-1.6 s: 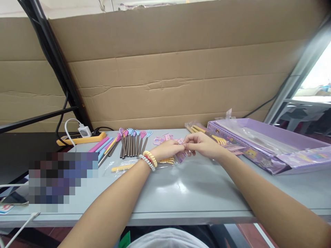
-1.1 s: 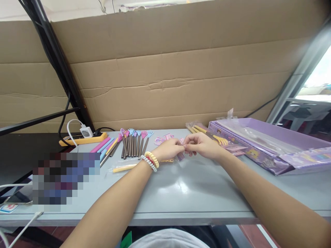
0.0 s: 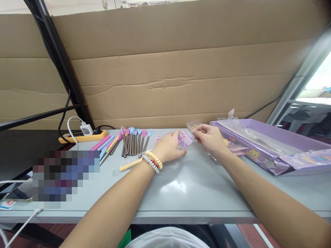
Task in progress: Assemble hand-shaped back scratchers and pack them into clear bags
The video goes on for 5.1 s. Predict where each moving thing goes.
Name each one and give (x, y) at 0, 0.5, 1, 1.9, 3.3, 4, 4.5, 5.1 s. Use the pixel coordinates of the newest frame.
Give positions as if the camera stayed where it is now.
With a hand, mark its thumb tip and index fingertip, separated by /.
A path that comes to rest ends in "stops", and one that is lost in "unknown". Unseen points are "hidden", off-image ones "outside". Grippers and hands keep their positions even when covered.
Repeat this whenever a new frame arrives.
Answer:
yellow back scratcher in clear bag: (141, 160) (168, 148) (173, 150) (172, 159) (171, 155) (172, 157) (173, 157) (174, 154)
left hand: (184, 152)/(181, 136) (175, 149)/(177, 143) (179, 155)/(178, 147) (137, 172)/(148, 161) (159, 160)/(155, 158) (141, 168)/(154, 165) (147, 174)/(152, 171) (160, 165)/(156, 162)
right hand: (192, 132)/(195, 134) (184, 137)/(186, 141) (189, 138)/(189, 143) (192, 144)/(193, 147) (186, 142)/(191, 147) (185, 143)/(190, 145) stops

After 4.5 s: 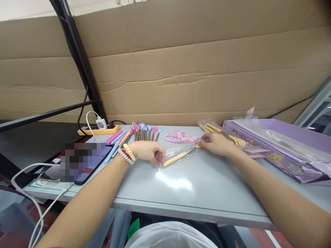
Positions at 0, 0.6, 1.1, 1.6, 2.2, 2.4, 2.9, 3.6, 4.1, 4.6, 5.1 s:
yellow back scratcher in clear bag: (183, 154) (185, 151) (184, 147) (186, 143) (190, 113) (184, 109) (172, 104) (137, 106) (176, 122) (172, 129) (182, 138)
left hand: (157, 168)/(162, 166) (170, 161)/(166, 158) (169, 154)/(165, 152) (169, 154)/(172, 149) (176, 146)/(180, 138) (181, 143)/(181, 137) (177, 139)/(172, 130) (144, 127)/(141, 122) (175, 143)/(170, 138) (169, 142)/(168, 138) (162, 150)/(164, 150)
right hand: (198, 142)/(201, 142) (196, 141)/(198, 142) (197, 139)/(199, 136) (202, 131)/(203, 125) (209, 125)/(214, 119) (195, 136)/(196, 142) (182, 147)/(183, 152) (170, 146)/(165, 139) (167, 160)/(162, 136) (171, 146)/(169, 128) (167, 156)/(154, 156)

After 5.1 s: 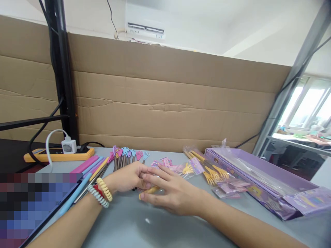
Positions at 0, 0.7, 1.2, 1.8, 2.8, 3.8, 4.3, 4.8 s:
yellow back scratcher in clear bag: (178, 174) (206, 148) (205, 167) (216, 168) (216, 168) hidden hidden hidden
left hand: (153, 190)/(155, 189) (146, 152)/(142, 150) (148, 168)/(149, 165) (150, 180)/(146, 170) (150, 182)/(147, 175) (109, 164)/(106, 163) unknown
right hand: (158, 196)/(141, 198) (193, 140)/(188, 136) (191, 151)/(196, 149) (170, 179)/(172, 165) (177, 171)/(181, 169) (185, 161)/(186, 161) (182, 168)/(184, 167) (180, 170)/(183, 173)

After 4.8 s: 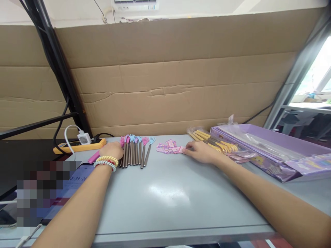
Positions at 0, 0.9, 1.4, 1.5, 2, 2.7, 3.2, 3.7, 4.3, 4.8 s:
pink telescopic back scratcher: hidden (166, 156) (163, 152) (164, 146) (167, 131) (169, 135) (171, 155) (167, 136) (170, 129) (171, 134)
right hand: (182, 149)/(187, 151) (174, 160)/(169, 148) (173, 152)/(173, 150) (178, 145)/(179, 146) (213, 130)/(214, 132) (208, 133)/(215, 138) (174, 156)/(178, 158) (206, 135)/(206, 138) (236, 124)/(238, 129) (229, 131)/(233, 135)

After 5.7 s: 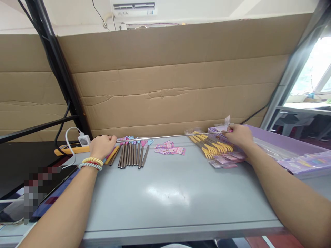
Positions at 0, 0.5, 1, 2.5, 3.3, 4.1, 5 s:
pink telescopic back scratcher: (168, 136) (169, 136) (170, 149) (168, 155) (162, 133) (169, 158) (172, 134)
left hand: (114, 137)/(112, 142) (113, 137)/(112, 143) (161, 143)/(151, 159) (165, 153)/(158, 157) (97, 133)/(96, 139) (163, 150)/(158, 156) (155, 137)/(153, 150)
right hand: (227, 134)/(228, 135) (228, 133)/(229, 134) (185, 145)/(184, 147) (173, 155)/(176, 154) (224, 125)/(226, 129) (176, 159)/(178, 154) (175, 152)/(175, 132)

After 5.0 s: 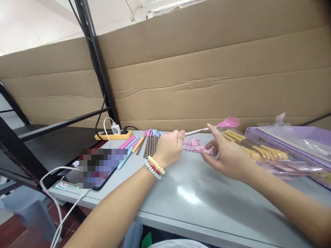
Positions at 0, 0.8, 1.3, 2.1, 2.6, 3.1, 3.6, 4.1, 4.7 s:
pink telescopic back scratcher: (203, 130) (212, 144) (209, 145) (223, 136) (219, 139) (214, 141) (216, 142) (198, 133) (195, 145)
pink handle grip: (127, 142) (127, 136) (133, 138) (186, 146) (190, 149) (191, 150) (188, 151) hidden hidden
left hand: (183, 132)/(179, 144) (129, 137)/(125, 137) (134, 140)/(128, 141) (189, 144)/(181, 149) (192, 150)/(186, 153) (190, 152)/(185, 155) (193, 152)/(193, 149) (176, 141)/(175, 145) (171, 146)/(165, 148)
right hand: (205, 150)/(206, 128) (206, 156)/(203, 150) (204, 158)/(201, 152) (209, 140)/(211, 138) (206, 143)/(210, 143) (205, 144)/(209, 145) (203, 145)/(205, 146) (235, 121)/(243, 110) (214, 148)/(210, 143)

